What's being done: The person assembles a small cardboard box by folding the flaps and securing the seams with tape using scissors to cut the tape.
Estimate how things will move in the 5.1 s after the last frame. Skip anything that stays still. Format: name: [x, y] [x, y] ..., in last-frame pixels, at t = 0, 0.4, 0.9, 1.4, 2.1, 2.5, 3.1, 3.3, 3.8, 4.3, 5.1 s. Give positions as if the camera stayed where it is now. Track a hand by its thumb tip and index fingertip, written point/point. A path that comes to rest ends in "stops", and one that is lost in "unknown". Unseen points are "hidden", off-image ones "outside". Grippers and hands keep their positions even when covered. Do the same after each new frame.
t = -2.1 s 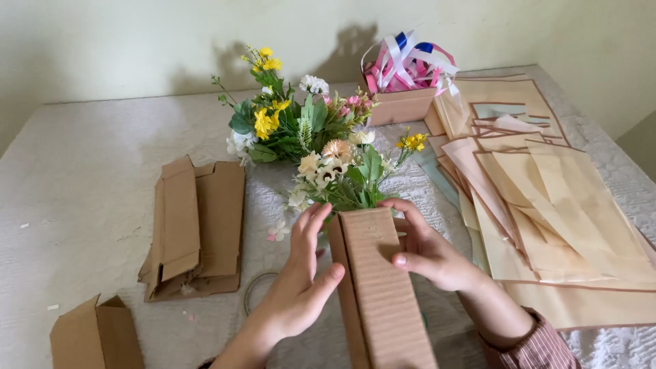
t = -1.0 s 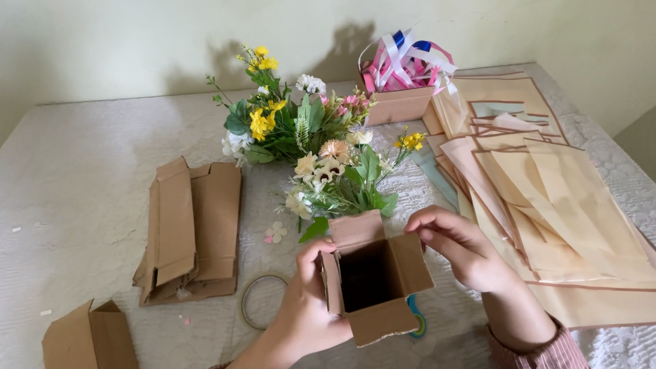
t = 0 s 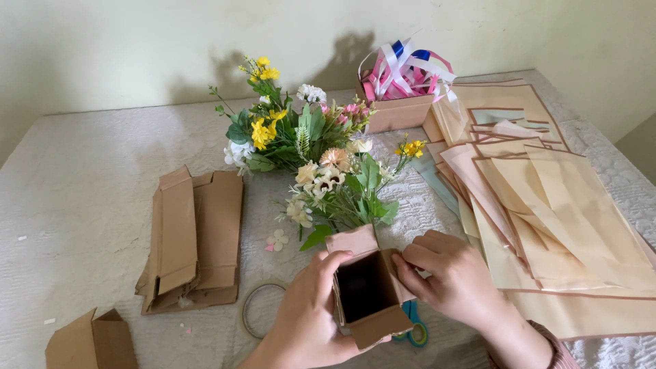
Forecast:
small cardboard box: [367, 287] [377, 297] [383, 305] [402, 330] [402, 334] [403, 338] [401, 338] [401, 339] [402, 332] [402, 336] [392, 321]
left hand: [388, 330]/[353, 255] [379, 337]/[360, 268] [368, 347]/[365, 272] outside/[393, 308] outside/[394, 306] outside/[399, 314] outside/[396, 309] outside/[393, 309] outside/[391, 303] outside/[394, 306] [396, 365]/[382, 287]
right hand: [397, 256]/[417, 271] [407, 268]/[442, 284] [401, 273]/[426, 291] [405, 293]/[393, 284] [405, 296]/[394, 286] [395, 294]/[384, 281] [401, 291]/[388, 291] [406, 300]/[386, 284] [393, 290]/[380, 272] [396, 292]/[381, 279] [401, 287]/[394, 274]

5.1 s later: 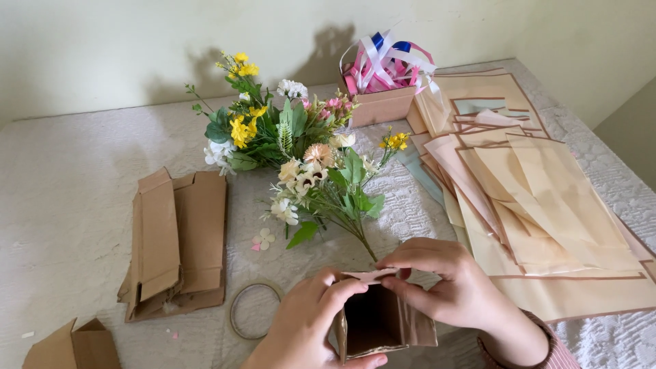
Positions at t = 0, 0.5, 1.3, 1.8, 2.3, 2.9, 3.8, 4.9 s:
small cardboard box: [377, 316] [374, 310] [353, 281] [362, 270] [359, 283] [354, 280] stops
left hand: [382, 359]/[366, 282] [381, 352]/[362, 271] [377, 319]/[334, 241] [348, 297]/[337, 283] [352, 304]/[336, 323] [350, 299]/[333, 314] [355, 301]/[359, 293] [342, 302]/[359, 300]
right hand: [384, 281]/[378, 269] [381, 276]/[375, 258] [365, 336]/[370, 317] [416, 290]/[407, 281] [364, 345]/[367, 313] [365, 300]/[374, 310] [360, 313]/[368, 300] [362, 314]/[367, 314]

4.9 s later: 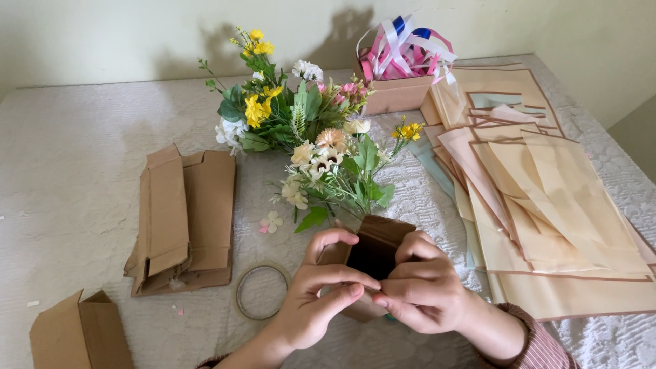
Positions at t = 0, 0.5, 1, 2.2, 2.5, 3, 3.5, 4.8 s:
small cardboard box: [373, 261] [375, 263] [377, 261] [373, 279] [366, 269] [380, 278] [369, 283] [383, 282]
left hand: [359, 287]/[375, 286] [360, 291]/[378, 264] [366, 288]/[355, 296] [339, 290]/[343, 280] [339, 274]/[339, 231] [370, 308]/[377, 270] [381, 297]/[347, 254] [391, 313]/[373, 277]
right hand: [379, 300]/[383, 301] [369, 305]/[367, 284] [379, 298]/[370, 282] [403, 297]/[400, 240] [390, 280]/[379, 224] [393, 288]/[383, 223] [398, 301]/[379, 263] [412, 300]/[380, 252]

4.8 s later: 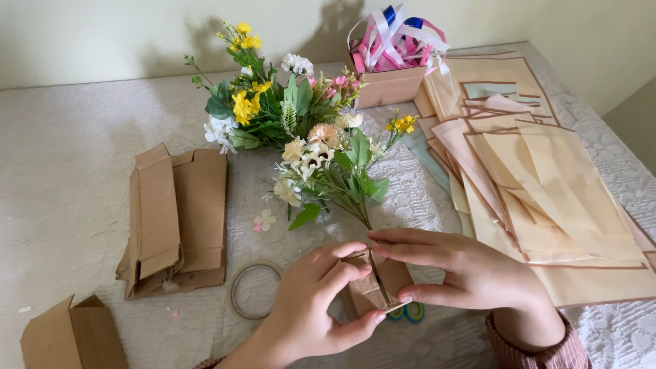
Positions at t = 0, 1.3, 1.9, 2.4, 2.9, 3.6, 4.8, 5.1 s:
small cardboard box: [375, 281] [380, 284] [386, 287] [387, 288] [393, 290] [380, 288] stops
left hand: [383, 312]/[364, 276] [377, 319]/[376, 249] [375, 321]/[355, 272] [376, 321]/[354, 255] [384, 317]/[383, 284] [373, 299]/[370, 276] [392, 315]/[390, 271] [394, 331]/[392, 269]
right hand: [404, 298]/[372, 250] [418, 311]/[386, 260] [424, 306]/[413, 273] [427, 302]/[405, 279] [428, 301]/[407, 275] [413, 327]/[380, 244] [404, 314]/[370, 254] [403, 311]/[372, 255]

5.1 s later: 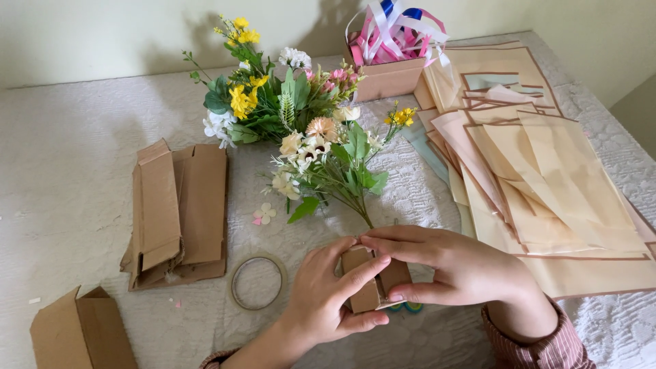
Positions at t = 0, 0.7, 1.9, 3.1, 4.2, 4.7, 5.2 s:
small cardboard box: [375, 279] [373, 280] [377, 282] [392, 281] [387, 323] stops
roll of clear tape: [257, 282] [257, 282] [257, 282] [257, 282] [269, 277] outside [367, 351]
left hand: [387, 319]/[384, 258] [382, 320]/[372, 266] [384, 312]/[375, 256] [381, 310]/[382, 261] [285, 305]/[279, 247] outside/[368, 328] outside/[388, 309]
right hand: [395, 299]/[364, 244] [401, 307]/[367, 246] [402, 302]/[369, 241] [422, 283]/[416, 246] [450, 280]/[444, 248] [441, 310]/[424, 268] [403, 327]/[392, 302]

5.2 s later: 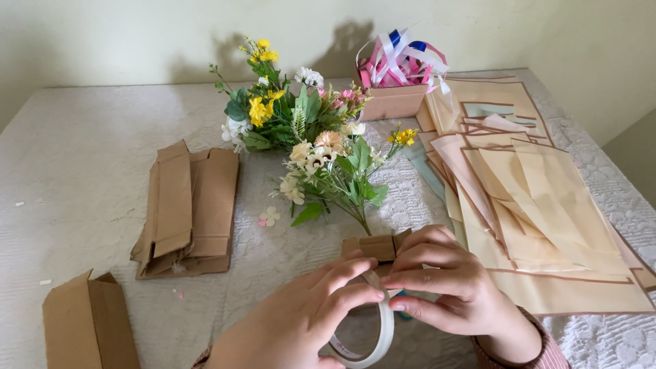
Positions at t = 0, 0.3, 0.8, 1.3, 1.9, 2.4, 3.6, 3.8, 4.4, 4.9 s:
roll of clear tape: [359, 320] [359, 323] [374, 334] [381, 360] [372, 360] [363, 360] [343, 327] [343, 322] [335, 342] [344, 349]
blue-handled scissors: [400, 303] [400, 303] [400, 303] [400, 303] [400, 303] [400, 303] [400, 303] [399, 298] [453, 227] [456, 341]
left hand: outside/[379, 294] outside/[381, 298] [387, 351]/[390, 271] outside/[387, 327] outside outside/[428, 331] [335, 276]/[369, 242] [333, 279]/[364, 239] [354, 361]/[358, 241] outside/[378, 255]
right hand: [392, 308]/[383, 285] [394, 298]/[387, 292] [399, 326]/[399, 315] [436, 286]/[439, 288] [434, 305]/[439, 308] [444, 305]/[448, 306] [382, 280]/[387, 276] [382, 279]/[395, 275] [471, 261]/[461, 248] outside/[479, 349]

